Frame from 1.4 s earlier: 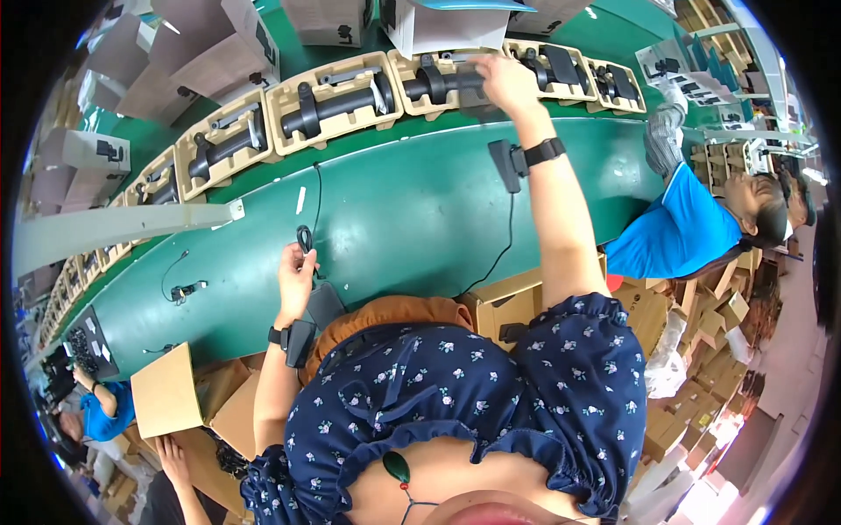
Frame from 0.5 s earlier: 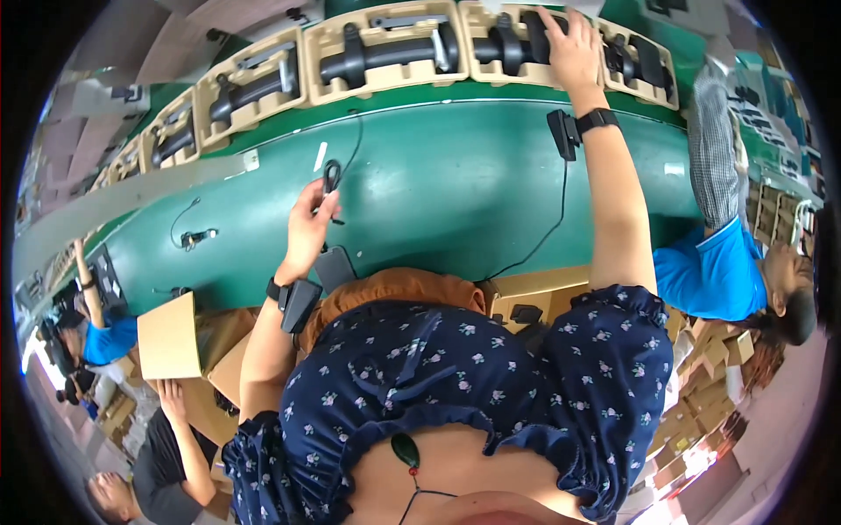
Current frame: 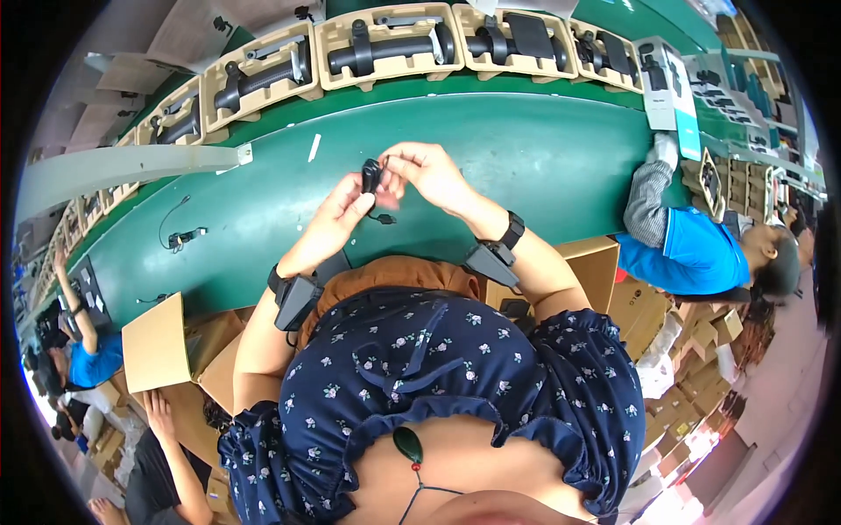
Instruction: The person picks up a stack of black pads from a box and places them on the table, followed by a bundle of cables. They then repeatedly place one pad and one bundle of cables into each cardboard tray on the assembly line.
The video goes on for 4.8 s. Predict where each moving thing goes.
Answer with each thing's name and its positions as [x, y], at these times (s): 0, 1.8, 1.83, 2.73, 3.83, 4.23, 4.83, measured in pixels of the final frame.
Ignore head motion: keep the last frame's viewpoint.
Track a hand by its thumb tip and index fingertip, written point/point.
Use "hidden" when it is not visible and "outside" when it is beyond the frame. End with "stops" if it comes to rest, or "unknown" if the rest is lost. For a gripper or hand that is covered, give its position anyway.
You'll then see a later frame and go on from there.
coiled black cable: [372, 177] hidden hidden [558, 41] stops
black square pad: [334, 266] [334, 266] [334, 266] [366, 230] [493, 20] stops
coiled black cable: [185, 238] [185, 238] [185, 238] [206, 227] [352, 170] [409, 125] [377, 156]
left hand: [373, 196]/[379, 185] [277, 246]/[261, 250] [262, 242]/[247, 245] [215, 242]/[199, 245] [330, 183]/[335, 169] [374, 142]/[384, 128] [366, 152]/[380, 149]
right hand: [394, 162]/[379, 163] [517, 32]/[522, 28] [518, 32]/[522, 27] [390, 246]/[362, 220] [446, 55]/[453, 30] [411, 108]/[399, 111] [380, 160]/[369, 127]

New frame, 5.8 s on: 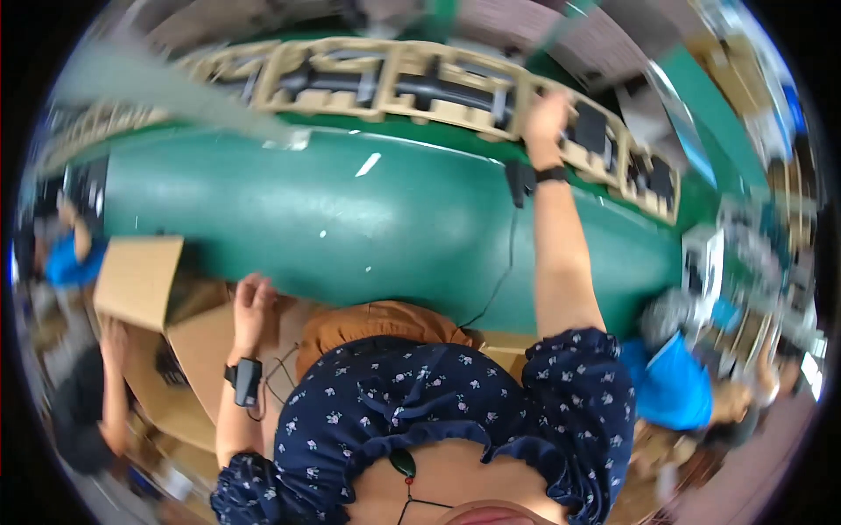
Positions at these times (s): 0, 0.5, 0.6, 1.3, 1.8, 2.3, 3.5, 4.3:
heap of bundled black cables: [171, 364] [171, 364] [171, 364] [180, 323] [177, 334] [155, 338] [166, 206] [137, 180]
left hand: [270, 284]/[265, 272] [156, 397]/[158, 400] [164, 390]/[170, 401] [174, 367]/[178, 371] [172, 352]/[185, 356] [164, 376]/[174, 368] [156, 212]/[145, 183] [209, 158]/[227, 137]
right hand: [542, 108]/[552, 100] [410, 113]/[405, 85] [190, 251]/[174, 230] [159, 304]/[144, 268] [166, 310]/[160, 274] [147, 331]/[146, 307] [178, 234]/[205, 193] [434, 420]/[449, 428]

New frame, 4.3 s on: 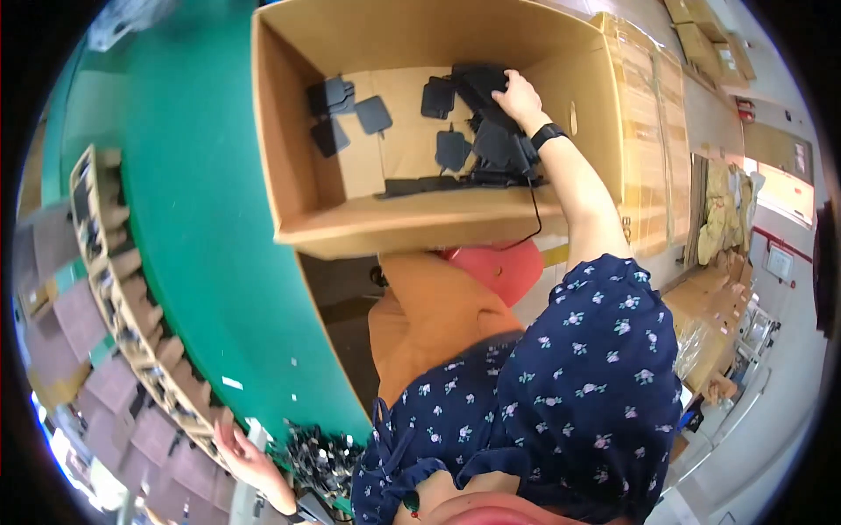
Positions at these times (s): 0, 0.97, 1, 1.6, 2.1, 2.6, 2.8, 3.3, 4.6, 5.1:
stack of black pads: [484, 92] [501, 118] [499, 119] [419, 114] [259, 299] [277, 392] [284, 412] stops
black square pad: hidden hidden hidden hidden [191, 258] [173, 338] [190, 394] [95, 340] [69, 317] [69, 317]
coiled black cable: hidden hidden hidden hidden hidden hidden hidden hidden [296, 514] [237, 513]
left hand: [241, 431]/[223, 421] [307, 269]/[318, 249] [308, 267]/[319, 248] [343, 242]/[314, 208] [272, 325]/[241, 290] [285, 383]/[246, 391] [221, 390]/[192, 388] [198, 366]/[200, 346] [306, 468]/[298, 475] [247, 457]/[236, 437]
right hand: [497, 92]/[506, 70] [501, 133]/[497, 99] [503, 134]/[497, 101] [428, 109]/[420, 103] [247, 243]/[247, 246] [176, 294]/[159, 281] [179, 344]/[170, 341] [97, 306]/[97, 300] [265, 465]/[249, 480] [229, 452]/[230, 448]

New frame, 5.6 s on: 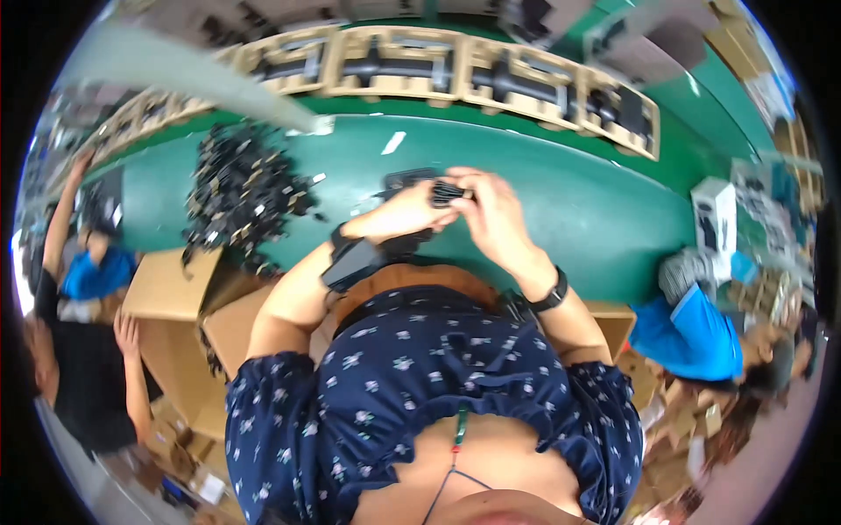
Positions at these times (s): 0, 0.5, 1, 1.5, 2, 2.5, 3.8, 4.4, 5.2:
coiled black cable: [447, 194] [626, 109] [613, 93] [635, 112] [635, 112] [635, 112] [635, 112] hidden hidden
black square pad: hidden hidden [405, 186] [405, 186] [404, 160] [401, 156] [613, 96] [613, 96] hidden
left hand: [463, 199]/[462, 209] [433, 195]/[434, 175] [357, 205]/[352, 193] [398, 181]/[395, 173] [379, 146]/[382, 132] [390, 171]/[365, 150] [528, 199]/[521, 147] [486, 162]/[478, 147] [481, 151]/[480, 158]
right hand: [464, 189]/[471, 177] [621, 102]/[630, 103] [612, 93]/[620, 91] [479, 130]/[479, 109] [432, 188]/[443, 158] [426, 162]/[439, 142] [550, 78]/[572, 78] [481, 136]/[475, 122] [465, 184]/[490, 153]

